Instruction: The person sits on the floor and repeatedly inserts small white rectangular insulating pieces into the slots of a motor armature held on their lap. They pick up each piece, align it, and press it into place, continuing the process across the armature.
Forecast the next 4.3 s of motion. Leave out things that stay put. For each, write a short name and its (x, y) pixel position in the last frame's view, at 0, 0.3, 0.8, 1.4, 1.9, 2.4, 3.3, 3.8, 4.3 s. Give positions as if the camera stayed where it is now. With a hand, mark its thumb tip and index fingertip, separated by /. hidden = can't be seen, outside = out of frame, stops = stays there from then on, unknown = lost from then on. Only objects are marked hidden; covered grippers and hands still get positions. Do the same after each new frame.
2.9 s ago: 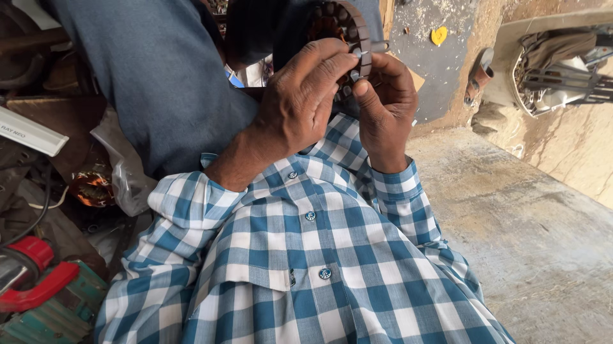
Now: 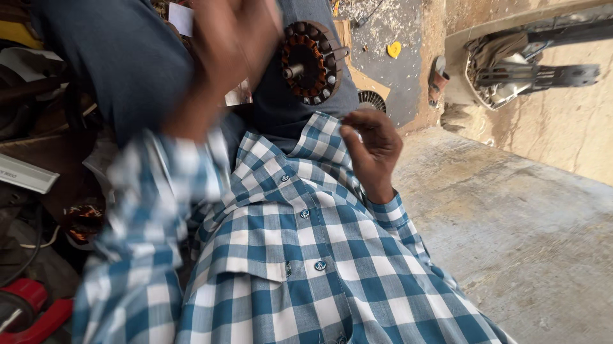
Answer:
small white insulating piece: hidden (313, 133) (309, 135) (305, 146) (307, 120) (305, 120) (301, 119) (308, 112) (306, 113)
left hand: (295, 27)/(296, 16) (310, 131)/(307, 126) (306, 134)/(301, 134) (306, 140)/(302, 134) (311, 121)/(307, 117) (305, 116)/(305, 114) (299, 112)/(300, 110) (304, 117)/(303, 115) (302, 124)/(305, 102)
right hand: (344, 128)/(353, 115) (312, 139)/(317, 132) (310, 142)/(313, 137) (307, 139)/(307, 134) (311, 126)/(314, 125) (324, 108)/(325, 106) (310, 112)/(312, 110) (311, 120)/(314, 113) (311, 122)/(318, 119)

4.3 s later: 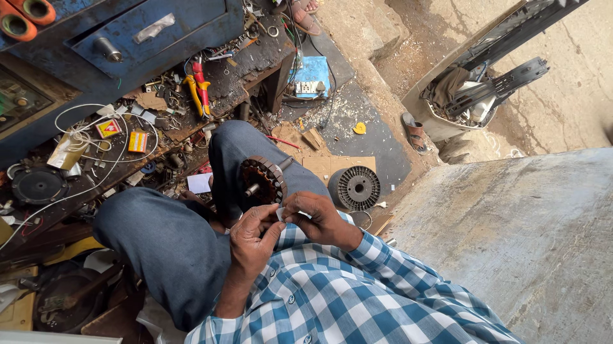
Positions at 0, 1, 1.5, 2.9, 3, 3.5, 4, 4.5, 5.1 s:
round slotted motor armature with copper windings: (262, 182) (261, 179) (257, 179) (252, 174) (252, 172) (248, 168) (248, 165) (255, 166) (251, 169)
small white insulating piece: (281, 213) (258, 187) (245, 185) (262, 175) (262, 174) (263, 169) hidden hidden hidden
left hand: (283, 222)/(277, 206) (255, 190)/(251, 186) (241, 188)/(237, 184) (260, 177)/(257, 174) (262, 177)/(260, 171) (266, 191)/(264, 169) (261, 191)/(259, 164) (254, 190)/(258, 164) (254, 196)/(259, 168)
right hand: (287, 219)/(290, 214) (261, 196)/(262, 167) (268, 197)/(270, 169) (263, 197)/(263, 165) (264, 197)/(265, 162) (261, 189)/(266, 157) (257, 182)/(266, 143) (259, 184)/(259, 146) (258, 191)/(254, 152)

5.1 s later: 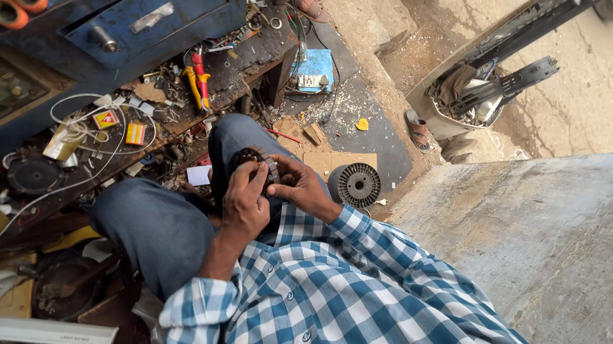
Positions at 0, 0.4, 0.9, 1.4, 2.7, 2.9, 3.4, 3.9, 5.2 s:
round slotted motor armature with copper windings: (256, 165) (253, 164) (254, 168) (255, 165) (246, 178) stops
left hand: (257, 191)/(262, 163) (261, 196)/(265, 164) (263, 192)/(265, 161) (269, 189)/(274, 168) (153, 83)/(148, 75) (153, 90)/(146, 81) (144, 89)/(136, 80) (263, 182)/(258, 178) (262, 220)/(255, 214)
right hand: (261, 187)/(259, 148) (263, 181)/(265, 153) (271, 181)/(269, 147) (276, 184)/(282, 156) (284, 198)/(286, 170) (283, 202)/(286, 177) (292, 192)/(295, 173) (283, 191)/(279, 187) (278, 217)/(281, 212)

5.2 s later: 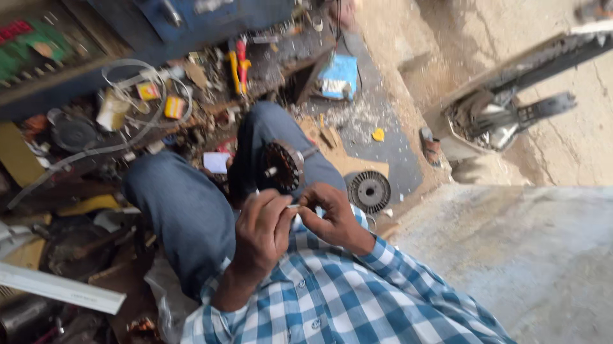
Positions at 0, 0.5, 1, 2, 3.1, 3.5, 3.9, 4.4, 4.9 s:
small white insulating piece: (293, 206) (291, 208) (288, 210) (296, 209) (302, 197) (293, 173) (291, 171) (289, 169) (288, 167)
left hand: (292, 208)/(287, 201) (283, 217)/(287, 212) (284, 209)/(280, 206) (291, 205)/(289, 203) (296, 195)/(294, 190) (290, 172)/(288, 168) (288, 167)/(284, 168) (285, 168)/(282, 167) (284, 176)/(284, 163)
right hand: (301, 209)/(304, 205) (298, 209)/(303, 205) (295, 217)/(295, 209) (301, 212)/(301, 205) (306, 203)/(309, 192) (300, 190)/(300, 170) (298, 190)/(298, 169) (299, 187)/(297, 166) (300, 184)/(302, 165)

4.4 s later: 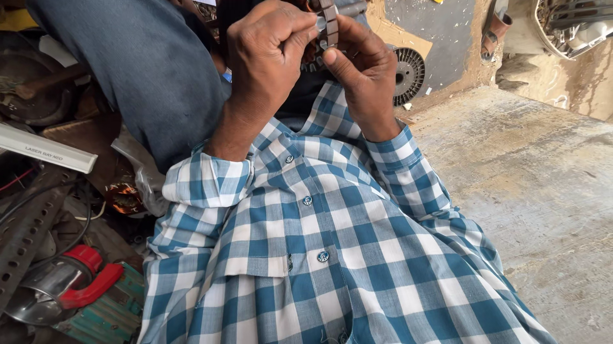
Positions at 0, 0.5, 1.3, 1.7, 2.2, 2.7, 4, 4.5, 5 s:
round slotted motor armature with copper windings: (318, 24) (320, 24) (330, 26) (335, 22) (330, 30) (333, 25) outside (333, 17) (322, 28)
left hand: (314, 19)/(311, 17) (311, 35)/(317, 11) (310, 44)/(325, 11) (316, 37)/(329, 5) (306, 47)/(317, 7) (307, 37)/(323, 19) outside unknown
right hand: (328, 56)/(333, 20) (331, 52)/(340, 20) (329, 56)/(341, 26) (333, 52)/(352, 6) (338, 55)/(350, 13) (339, 52)/(348, 21) (344, 39)/outside (345, 64)/(370, 13) (349, 67)/(376, 9)

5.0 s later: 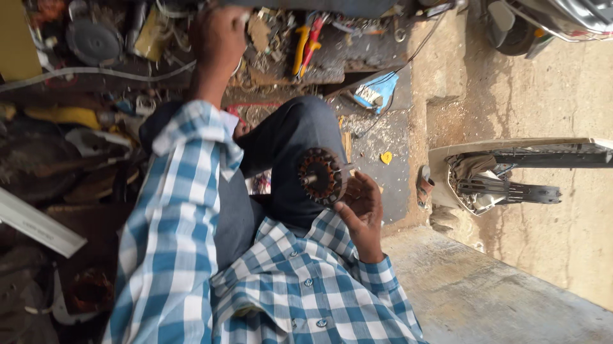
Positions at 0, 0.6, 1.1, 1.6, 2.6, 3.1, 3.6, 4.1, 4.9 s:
round slotted motor armature with copper windings: (322, 177) (315, 177) (315, 177) (315, 177) (315, 177) (315, 177) (315, 166) (319, 160) (322, 163)
small white insulating piece: hidden hidden (308, 218) (307, 219) (318, 228) (322, 195) (322, 177) (324, 175) (328, 173)
right hand: (337, 204)/(357, 173) (326, 212)/(305, 210) (312, 224)/(312, 214) (311, 227)/(312, 223) (318, 237)/(323, 232) (322, 206)/(333, 192) (318, 189)/(326, 173) (321, 184)/(328, 168) (324, 184)/(332, 168)

